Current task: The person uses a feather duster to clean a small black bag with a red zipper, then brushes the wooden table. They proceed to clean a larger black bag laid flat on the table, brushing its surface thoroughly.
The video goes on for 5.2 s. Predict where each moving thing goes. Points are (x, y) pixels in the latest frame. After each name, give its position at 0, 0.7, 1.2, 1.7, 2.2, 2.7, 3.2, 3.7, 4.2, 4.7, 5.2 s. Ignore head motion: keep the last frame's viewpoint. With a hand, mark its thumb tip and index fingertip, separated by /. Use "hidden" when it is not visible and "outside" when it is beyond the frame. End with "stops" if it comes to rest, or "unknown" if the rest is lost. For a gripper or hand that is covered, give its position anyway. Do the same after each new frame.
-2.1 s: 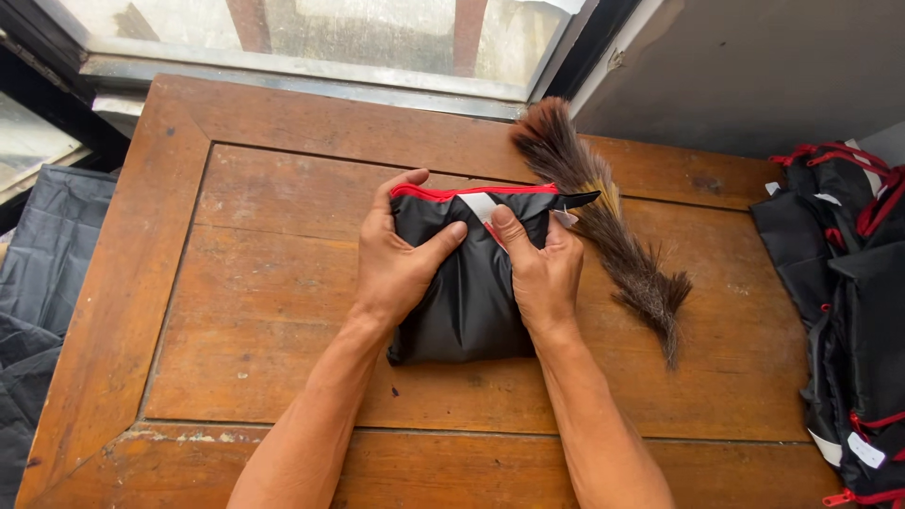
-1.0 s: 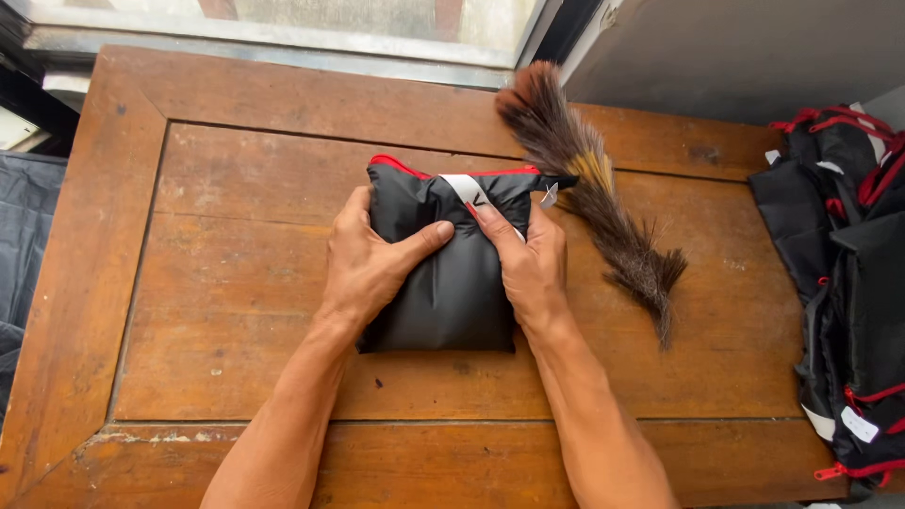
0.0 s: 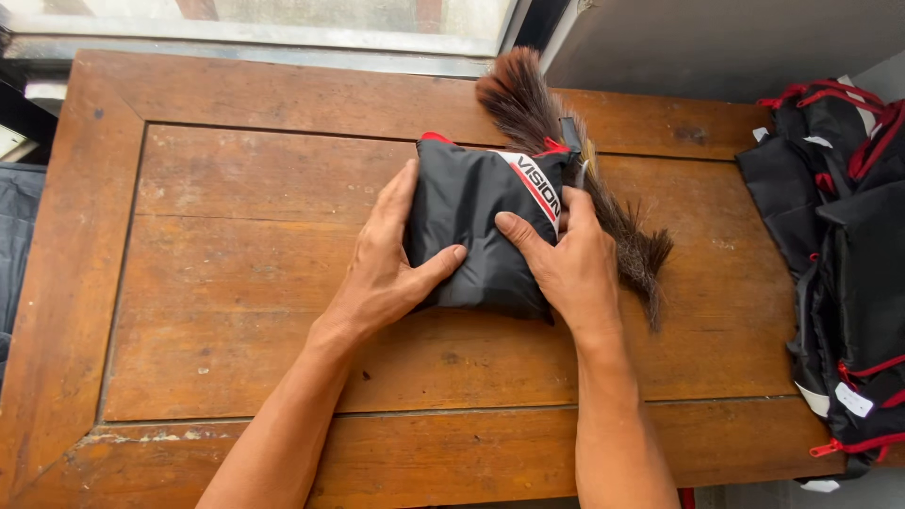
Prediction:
small black pouch with red zipper: (484, 229) (474, 252) (433, 242) (408, 221) (413, 219) (412, 233) (417, 221) (419, 226) (412, 216) (421, 224) (411, 172)
brown feather duster: (583, 177) (618, 117) (466, 261) (478, 248) (460, 261) (449, 186) (494, 147) (513, 130) (478, 269) (585, 140) (514, 119)
left hand: (458, 249)/(413, 156) (439, 262)/(390, 202) (385, 256)/(377, 215) (323, 193)/(334, 208) (306, 170)/(338, 201) (279, 156)/(341, 190) (379, 210)/(348, 170) (397, 212)/(341, 158) (379, 202)/(346, 167) (469, 347)/(449, 197) (457, 257)/(390, 157)
right hand: (497, 214)/(549, 199) (621, 174)/(632, 157) (524, 275)/(510, 254) (550, 265)/(521, 239) (540, 277)/(506, 256) (514, 226)/(489, 196) (545, 181)/(526, 163) (559, 160)/(550, 134) (544, 257)/(518, 245) (622, 189)/(616, 159) (558, 182)/(548, 134)

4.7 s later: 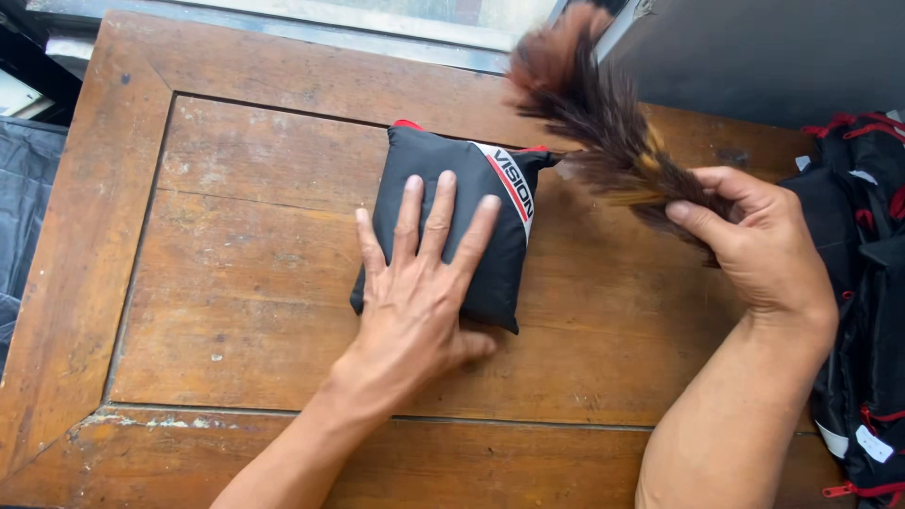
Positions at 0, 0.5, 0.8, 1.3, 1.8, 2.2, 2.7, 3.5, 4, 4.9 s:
small black pouch with red zipper: (455, 226) (459, 174) (455, 146) (449, 166) (476, 254) (451, 237) (451, 237) (425, 239) (407, 202) (410, 243)
brown feather duster: (636, 156) (568, 127) (671, 114) (558, 135) (484, 133) (504, 252) (480, 253) (533, 158) (467, 282) (491, 194)
left hand: (490, 357)/(492, 203) (496, 267)/(439, 157) (476, 240)/(408, 142) (454, 254)/(401, 140) (390, 182)/(419, 189) (280, 134)/(392, 152) (289, 129)/(402, 154) (416, 222)/(388, 177) (371, 182)/(358, 159) (363, 191)/(374, 161)
right hand: (669, 210)/(665, 179) (604, 197)/(600, 145) (675, 165)/(686, 123) (597, 203)/(593, 159) (531, 188)/(528, 154) (569, 276)/(534, 262) (549, 262)/(517, 242) (582, 194)/(570, 161) (537, 282)/(504, 266) (564, 225)/(539, 197)

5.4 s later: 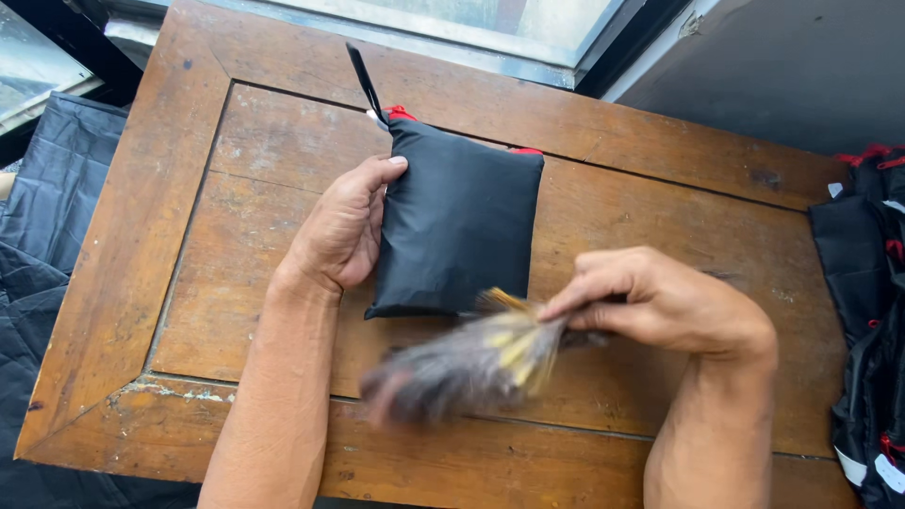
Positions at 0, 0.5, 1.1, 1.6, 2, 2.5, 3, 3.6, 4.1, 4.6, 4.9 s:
small black pouch with red zipper: (457, 226) (460, 257) (470, 240) (469, 241) (454, 266) (449, 268) (450, 260) (459, 236) (453, 237) (457, 253) (460, 258)
brown feather duster: (509, 346) (536, 200) (578, 151) (593, 158) (493, 227) (509, 237) (495, 236) (490, 298) (531, 337) (600, 153) (647, 135)
left hand: (404, 162)/(414, 169) (457, 224)/(437, 186) (459, 242)/(451, 163) (457, 236)/(452, 162) (428, 233)/(429, 198) (425, 210)/(425, 130) (382, 145)/(415, 134) (366, 129)/(428, 155) (368, 132)/(418, 158) (457, 208)/(441, 169) (419, 176)/(454, 184)
right hand: (569, 328)/(538, 322) (606, 235)/(596, 209) (632, 195)/(632, 167) (641, 187)/(634, 159) (556, 254)/(539, 220) (574, 272)/(548, 240) (555, 268)/(535, 243) (559, 294)/(530, 279) (578, 307)/(553, 302) (641, 203)/(639, 174) (655, 207)/(659, 195)

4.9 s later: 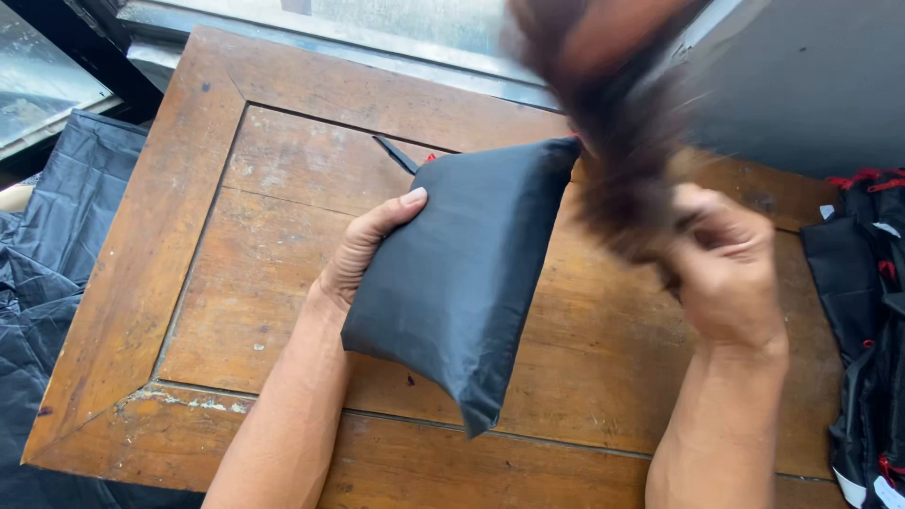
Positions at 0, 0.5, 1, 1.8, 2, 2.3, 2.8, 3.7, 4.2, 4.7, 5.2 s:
small black pouch with red zipper: (460, 276) (450, 251) (458, 257) (453, 266) (457, 263) (464, 227) (425, 183) (444, 424) (458, 320) (457, 193) (374, 209)
brown feather duster: (636, 163) (540, 374) (493, 346) (504, 285) (493, 344) (599, 175) (440, 358) (507, 263) (694, 321) (508, 344) (540, 163)
left hand: (422, 198)/(455, 206) (415, 195)/(447, 198) (395, 169)/(429, 186) (350, 153)/(417, 160) (453, 219)/(435, 189) (401, 178)/(410, 180) (357, 164)/(359, 196) (441, 320)/(460, 239) (422, 218)/(454, 203) (376, 167)/(403, 164) (374, 154)/(414, 165)
right hand: (645, 230)/(649, 219) (600, 322)/(568, 319) (556, 341)/(526, 332) (574, 306)/(552, 288) (568, 330)/(540, 319) (640, 243)/(654, 221) (528, 317)/(496, 298) (605, 280)/(596, 259) (667, 297)/(659, 300) (583, 322)/(560, 305) (560, 222)/(563, 210)

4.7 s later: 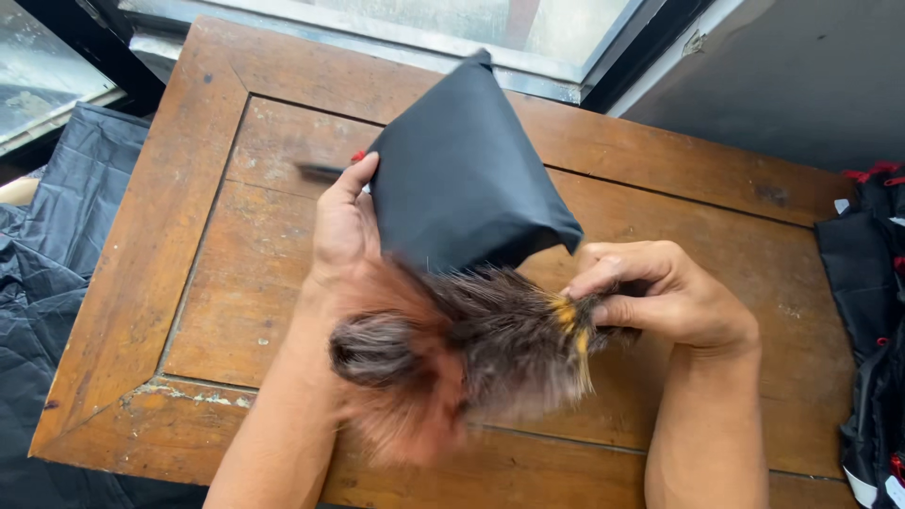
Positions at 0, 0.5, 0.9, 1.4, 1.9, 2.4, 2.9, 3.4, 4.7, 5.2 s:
small black pouch with red zipper: (464, 181) (380, 197) (477, 229) (513, 228) (536, 217) (663, 489) outside outside outside outside
brown feather duster: (516, 336) (550, 149) (407, 355) (422, 367) stops
left hand: (380, 154)/(408, 151) (379, 140)/(419, 151) (404, 134)/(420, 170) (415, 163)/(427, 157) (486, 236)/(477, 147) (628, 501)/(669, 376) outside outside outside outside
right hand: (593, 314)/(569, 297) (570, 212)/(573, 199) (517, 277)/(504, 247) (582, 363)/(540, 251) (568, 286)/(618, 213) outside/(803, 496) outside outside outside outside

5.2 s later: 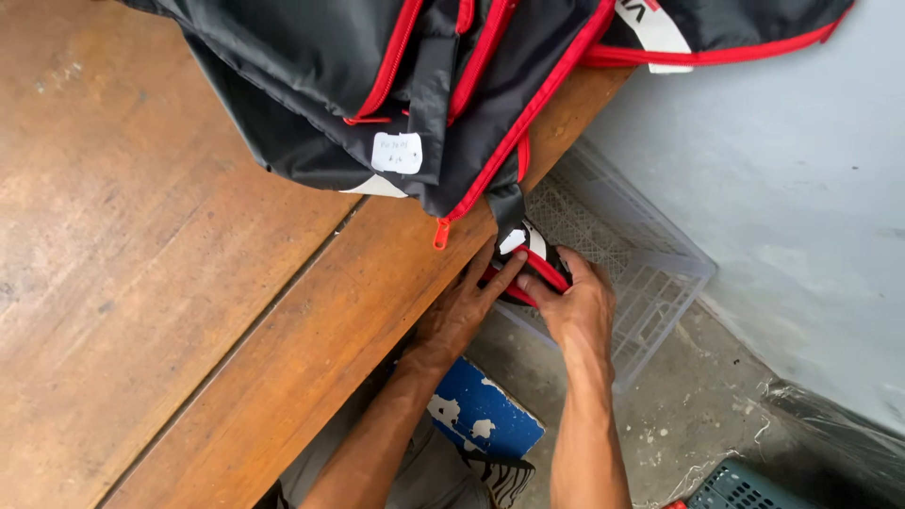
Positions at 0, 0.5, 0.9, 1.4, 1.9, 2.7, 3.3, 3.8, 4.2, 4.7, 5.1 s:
small black pouch with red zipper: (532, 262) (518, 251) (502, 247) (516, 263) stops
left hand: (490, 283)/(523, 253) (467, 274)/(492, 243) (455, 285)/(479, 252) outside outside outside outside outside outside outside outside
right hand: (522, 281)/(551, 249) (516, 258)/(521, 236) (484, 266)/(505, 230) (124, 476)/(108, 454) outside outside outside outside outside outside outside

